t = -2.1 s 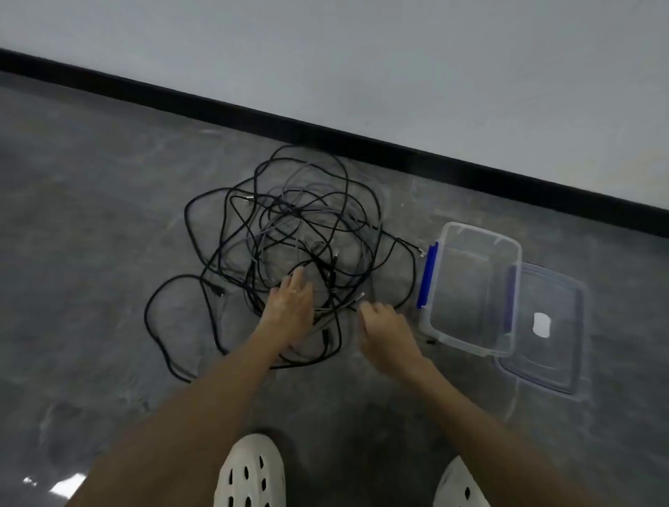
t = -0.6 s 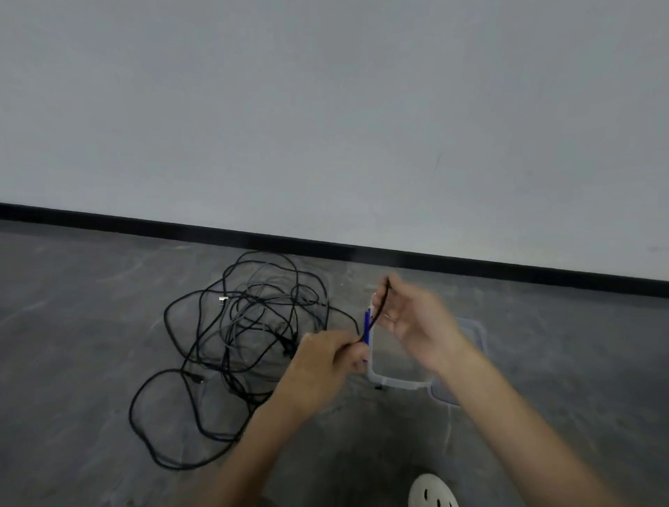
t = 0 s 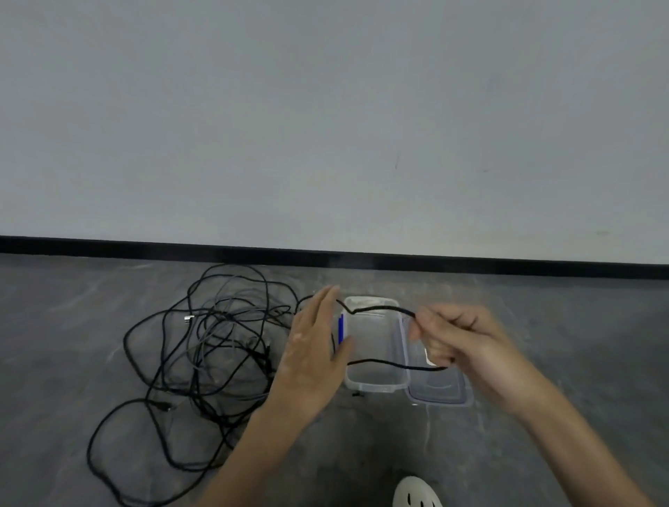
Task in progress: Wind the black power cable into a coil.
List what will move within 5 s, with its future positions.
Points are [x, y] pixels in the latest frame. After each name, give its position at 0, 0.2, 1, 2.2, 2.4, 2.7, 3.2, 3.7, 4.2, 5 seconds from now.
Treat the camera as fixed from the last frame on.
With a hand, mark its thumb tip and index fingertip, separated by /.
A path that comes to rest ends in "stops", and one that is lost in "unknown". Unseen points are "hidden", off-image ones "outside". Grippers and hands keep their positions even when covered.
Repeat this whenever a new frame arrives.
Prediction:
black power cable: [387, 308] [399, 319] [400, 341] [428, 297] [419, 299] [425, 297] [388, 345] [399, 334] [414, 350] [432, 344]
left hand: [352, 329]/[338, 279] [361, 326]/[363, 306] [392, 339]/[391, 360] [422, 308]/[436, 328] [412, 297]/[422, 320] [435, 325]/[450, 352] [375, 279]/[409, 276] [367, 282]/[390, 275] [414, 319]/[427, 355] [441, 337]/[448, 364]
right hand: [416, 312]/[407, 340] [434, 319]/[416, 333] [389, 353]/[385, 355] [416, 311]/[420, 335] [409, 316]/[425, 344] [425, 294]/[440, 325] [373, 356]/[384, 377] [405, 349]/[404, 367] [420, 330]/[419, 353] [434, 316]/[423, 313]

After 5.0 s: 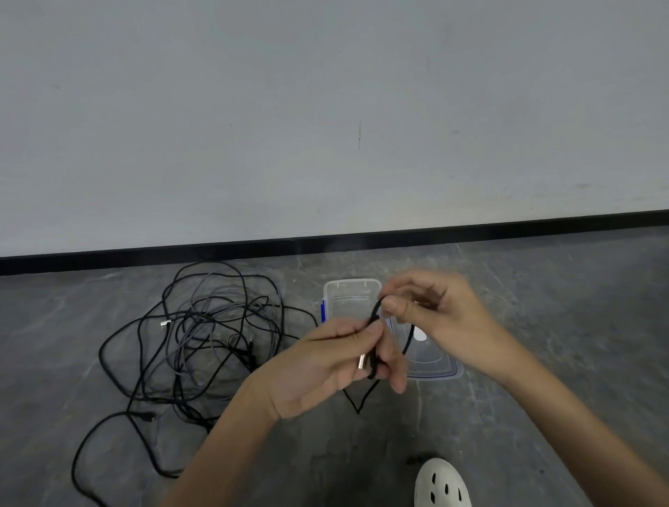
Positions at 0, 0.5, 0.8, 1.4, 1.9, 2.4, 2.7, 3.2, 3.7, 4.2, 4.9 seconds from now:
black power cable: [374, 335] [360, 338] [350, 322] [328, 322] [342, 347] [368, 354] [379, 353] [361, 338] [327, 304] [315, 290] [372, 368]
left hand: [388, 324]/[393, 356] [366, 302]/[381, 325] [341, 279]/[359, 284] [311, 267]/[345, 266] [350, 307]/[364, 334] [371, 309]/[396, 356] [395, 332]/[416, 362] [369, 314]/[392, 330] [321, 277]/[346, 271] [331, 289]/[351, 285] [384, 315]/[409, 370]
right hand: [384, 301]/[375, 297] [362, 297]/[355, 315] [338, 338]/[317, 325] [337, 359]/[318, 353] [353, 353]/[336, 367] [379, 309]/[371, 326] [384, 311]/[371, 310] [358, 319]/[341, 334] [336, 359]/[327, 372] [344, 364]/[340, 378] [377, 324]/[378, 346]

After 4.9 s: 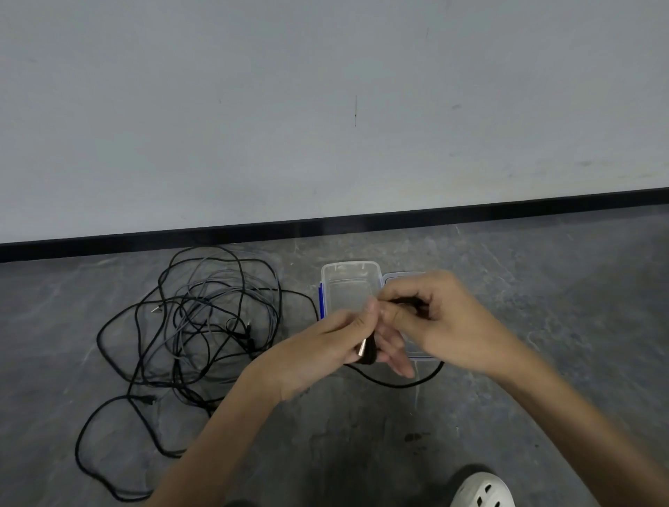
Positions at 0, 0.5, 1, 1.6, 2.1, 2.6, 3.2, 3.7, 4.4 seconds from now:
black power cable: [368, 347] [372, 339] [358, 314] [353, 310] [308, 272] [330, 305] [359, 340] [358, 345] [331, 296]
left hand: [379, 292]/[405, 349] [392, 320]/[413, 349] [365, 290]/[383, 313] [361, 280]/[382, 307] [304, 243]/[339, 247] [344, 271]/[378, 300] [388, 333]/[405, 353] [386, 310]/[401, 349] [334, 261]/[358, 280]
right hand: [373, 303]/[373, 324] [376, 288]/[359, 294] [363, 302]/[352, 313] [358, 292]/[354, 314] [327, 345]/[323, 335] [347, 318]/[339, 330] [362, 313]/[366, 311] [362, 292]/[353, 299] [343, 307]/[320, 291]

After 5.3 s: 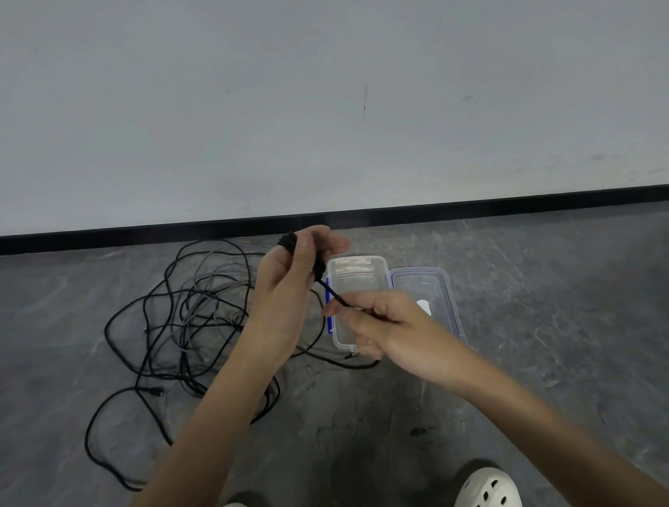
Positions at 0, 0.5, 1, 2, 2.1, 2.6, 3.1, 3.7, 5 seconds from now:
black power cable: [311, 263] [304, 256] [347, 324] [355, 333] [353, 325] [351, 308] [304, 260] [295, 249] [355, 317]
left hand: [304, 235]/[335, 235] [328, 250]/[339, 255] [362, 272]/[386, 343] [383, 291]/[374, 325] [375, 280]/[368, 315] [362, 269]/[373, 291] [289, 228]/[301, 220] [302, 234]/[314, 213] [368, 267]/[392, 333]
right hand: [336, 308]/[320, 321] [339, 321]/[320, 328] [363, 299]/[364, 326] [373, 273]/[361, 309] [377, 265]/[366, 304] [368, 269]/[351, 302] [339, 297]/[321, 318] [333, 321]/[315, 326] [364, 295]/[367, 330]

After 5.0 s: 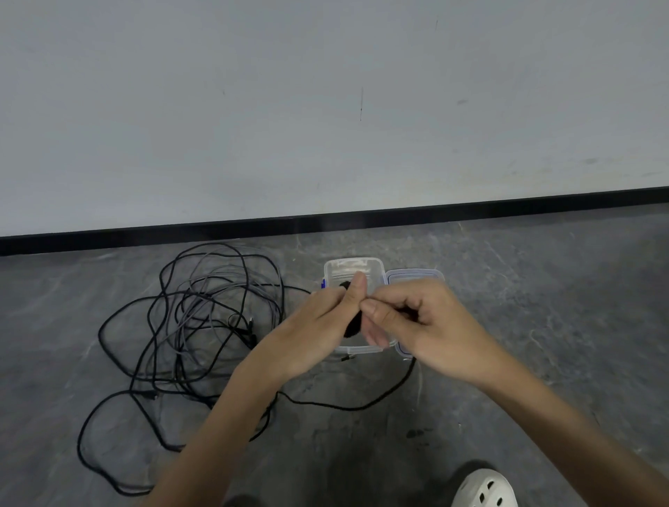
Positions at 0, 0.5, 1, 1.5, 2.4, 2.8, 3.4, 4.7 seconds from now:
black power cable: [352, 319] [367, 330] [366, 323] [354, 305] [309, 262] [300, 260] [346, 322] [342, 279]
left hand: [365, 269]/[389, 335] [396, 315]/[392, 350] [391, 293]/[382, 329] [357, 258]/[360, 300] [294, 231]/[324, 248] [315, 242]/[345, 265] [364, 275]/[389, 328] [340, 245]/[364, 253]
right hand: [361, 297]/[364, 332] [376, 283]/[372, 288] [383, 269]/[363, 287] [370, 276]/[351, 303] [347, 319]/[329, 325] [343, 319]/[329, 329] [361, 303]/[358, 309] [355, 305]/[355, 328]

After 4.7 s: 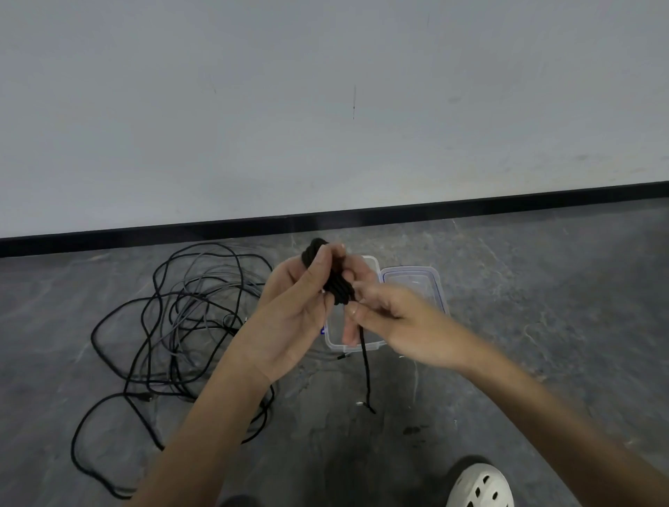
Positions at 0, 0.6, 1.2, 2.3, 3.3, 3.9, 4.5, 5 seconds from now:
black power cable: [334, 278] [297, 252] [339, 297] [353, 325] [308, 261] [311, 275] [351, 349] [344, 313]
left hand: [331, 244]/[355, 252] [325, 245]/[338, 243] [351, 269]/[367, 314] [374, 282]/[376, 318] [299, 236]/[328, 237] [342, 271]/[346, 302] [383, 322]/[389, 360] [362, 275]/[375, 309]
right hand: [348, 304]/[349, 327] [336, 322]/[327, 336] [351, 319]/[341, 334] [374, 273]/[357, 286] [343, 334]/[343, 331] [355, 322]/[351, 339] [365, 323]/[370, 318] [373, 281]/[359, 291]

